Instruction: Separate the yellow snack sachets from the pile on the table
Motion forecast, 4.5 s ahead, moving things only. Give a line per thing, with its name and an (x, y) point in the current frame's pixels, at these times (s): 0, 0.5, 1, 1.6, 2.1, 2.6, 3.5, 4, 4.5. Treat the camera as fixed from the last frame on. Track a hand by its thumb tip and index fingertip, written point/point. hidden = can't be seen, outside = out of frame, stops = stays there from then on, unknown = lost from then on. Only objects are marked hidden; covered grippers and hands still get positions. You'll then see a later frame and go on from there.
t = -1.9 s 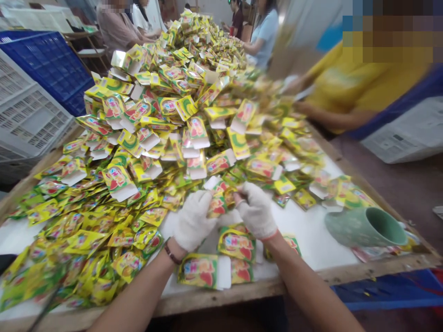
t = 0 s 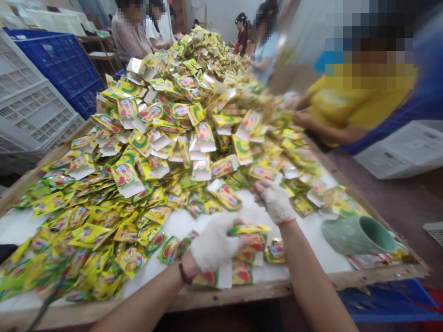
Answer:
yellow watermelon snack box: (249, 238) (260, 260) stops
yellow watermelon snack box: (264, 172) (264, 172) (266, 178) (259, 190) (259, 190) (259, 190) (256, 186) (226, 203) (230, 208)
bunch of small yellow sachets: hidden hidden hidden (207, 194) (222, 197) (226, 202) (288, 183) (244, 205) (244, 212)
left hand: (252, 237)/(246, 227) (203, 197)/(195, 200) (213, 210)/(211, 209) (212, 195)/(209, 201) (218, 196)/(213, 192) (221, 199)/(217, 193) (258, 197)/(257, 184) (221, 217)/(223, 204) (221, 219)/(226, 209)
right hand: (255, 183)/(253, 188) (238, 193)/(232, 185) (243, 190)/(247, 191) (237, 218)/(240, 212) (227, 195)/(236, 196) (226, 200)/(229, 194) (284, 175)/(285, 174) (241, 201)/(240, 199) (245, 210)/(240, 206)

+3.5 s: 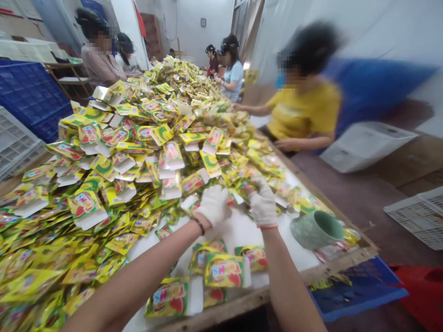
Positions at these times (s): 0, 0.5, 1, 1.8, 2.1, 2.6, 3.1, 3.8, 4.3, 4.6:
yellow watermelon snack box: (223, 198) (192, 220) (195, 224) (192, 219) (190, 219) (190, 217) (217, 229) (215, 234) stops
bunch of small yellow sachets: (249, 191) (211, 218) (212, 225) hidden hidden hidden hidden hidden hidden hidden
bunch of small yellow sachets: hidden hidden hidden hidden hidden hidden hidden hidden (211, 202) (194, 214)
left hand: (229, 208)/(227, 195) (191, 235)/(193, 221) (191, 237)/(196, 225) (194, 233)/(193, 221) (188, 231)/(193, 213) (198, 226)/(196, 216) (224, 229)/(223, 223) (166, 232)/(171, 231) (187, 211)/(182, 209) (185, 210)/(188, 207)
right hand: (244, 185)/(247, 183) (208, 215)/(208, 213) (212, 223)/(208, 221) (205, 214)/(205, 210) (203, 214)/(203, 211) (202, 224)/(208, 215) (211, 200)/(208, 198) (208, 205)/(206, 198) (213, 203)/(217, 206) (201, 209)/(207, 214)

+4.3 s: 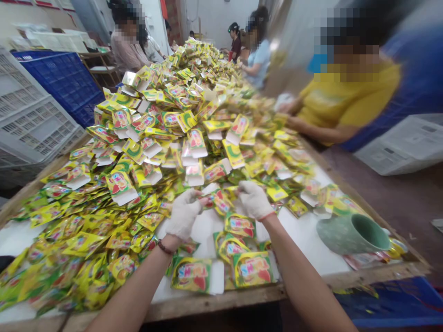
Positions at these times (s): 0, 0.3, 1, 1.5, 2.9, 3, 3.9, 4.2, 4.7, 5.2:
yellow watermelon snack box: (219, 201) (219, 201) (219, 201) (215, 193) (215, 212) (215, 209) (213, 210) (208, 209) (211, 207) (213, 211)
bunch of small yellow sachets: (232, 192) (216, 202) (232, 194) (240, 187) (224, 210) (226, 208) hidden hidden hidden hidden
left hand: (211, 198)/(205, 196) (208, 196)/(210, 194) (198, 201)/(204, 191) (213, 193)/(207, 184) (208, 217)/(208, 211) (208, 217)/(208, 208) (207, 218)/(209, 199) (208, 215)/(207, 201) (205, 215)/(207, 198) (216, 218)/(211, 202)
right hand: (235, 193)/(239, 197) (223, 197)/(230, 202) (230, 191)/(233, 191) (239, 184)/(240, 183) (226, 209)/(217, 202) (227, 207)/(221, 198) (226, 205)/(219, 208) (230, 211)/(214, 206) (226, 204)/(219, 202) (222, 209)/(227, 203)

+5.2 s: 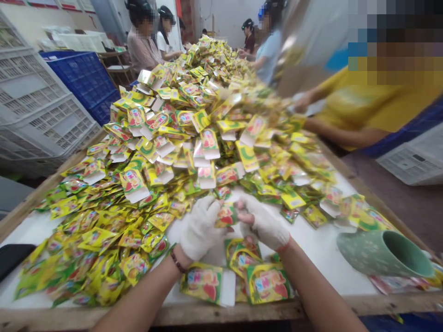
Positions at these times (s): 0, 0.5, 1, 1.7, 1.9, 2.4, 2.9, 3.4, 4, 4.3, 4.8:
yellow watermelon snack box: (226, 215) (239, 230) (232, 223) stops
yellow watermelon snack box: (206, 175) (206, 175) (206, 175) (206, 175) (206, 175) (206, 175) (218, 184) (224, 201) (223, 216) (225, 220) (227, 219)
bunch of small yellow sachets: hidden hidden hidden (235, 209) (223, 214) (232, 211) (251, 196) (253, 196) (242, 218) stops
left hand: (228, 223)/(224, 205) (239, 231)/(237, 222) (174, 208)/(175, 204) (181, 207)/(174, 211) (208, 211)/(198, 212) (216, 198)/(219, 198) (210, 189)/(221, 184) (218, 209)/(221, 190) (217, 224)/(218, 208) (215, 227)/(221, 214) (219, 227)/(221, 216)
right hand: (237, 214)/(241, 208) (239, 195)/(238, 196) (221, 194)/(221, 187) (236, 209)/(237, 204) (228, 211)/(225, 204) (232, 209)/(229, 203) (250, 193)/(250, 191) (252, 191)/(254, 189) (245, 218)/(238, 212) (245, 213)/(240, 211) (241, 209)/(235, 207)

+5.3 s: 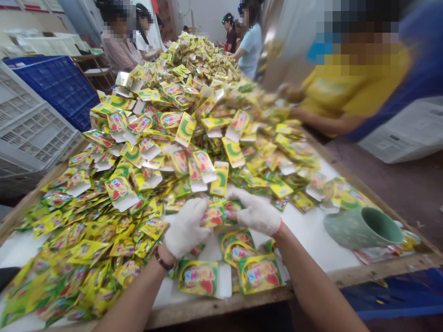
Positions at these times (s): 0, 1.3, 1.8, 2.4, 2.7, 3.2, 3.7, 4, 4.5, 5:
yellow watermelon snack box: (214, 215) (218, 225) (242, 235) stops
bunch of small yellow sachets: hidden hidden hidden (226, 201) (215, 208) (218, 215) (220, 222) (215, 214) (215, 215) (225, 201)
left hand: (207, 222)/(209, 211) (223, 219)/(217, 216) (182, 206)/(187, 209) (203, 203)/(196, 191) (217, 213)/(212, 207) (212, 211)/(215, 214) (219, 218)/(217, 222) (214, 209)/(213, 206) (216, 212)/(216, 204) (210, 194)/(213, 191)
right hand: (228, 214)/(224, 202) (247, 192)/(248, 193) (262, 181)/(258, 181) (227, 196)/(227, 199) (219, 203)/(220, 206) (220, 213)/(223, 215) (224, 213)/(221, 214) (221, 205)/(218, 202) (221, 207)/(222, 210) (225, 201)/(218, 190)

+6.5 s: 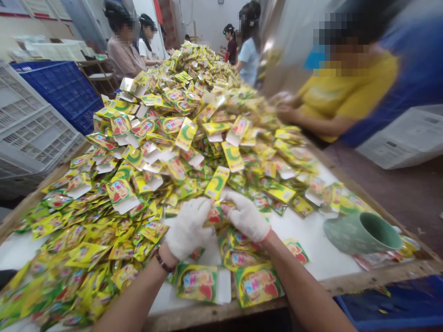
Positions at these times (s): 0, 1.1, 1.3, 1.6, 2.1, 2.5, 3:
yellow watermelon snack box: (214, 214) (211, 208) (212, 210) (205, 212) (176, 194) (219, 259) (219, 259)
left hand: (208, 222)/(213, 204) (209, 216)/(209, 196) (212, 218)/(211, 198) (205, 209)/(204, 207) (182, 194)/(182, 195) (196, 214)/(191, 225) (175, 245)/(178, 245)
right hand: (222, 207)/(215, 199) (218, 210)/(219, 202) (216, 211)/(217, 206) (230, 195)/(232, 193) (223, 206)/(223, 205) (254, 184)/(250, 184) (244, 189)/(242, 190)

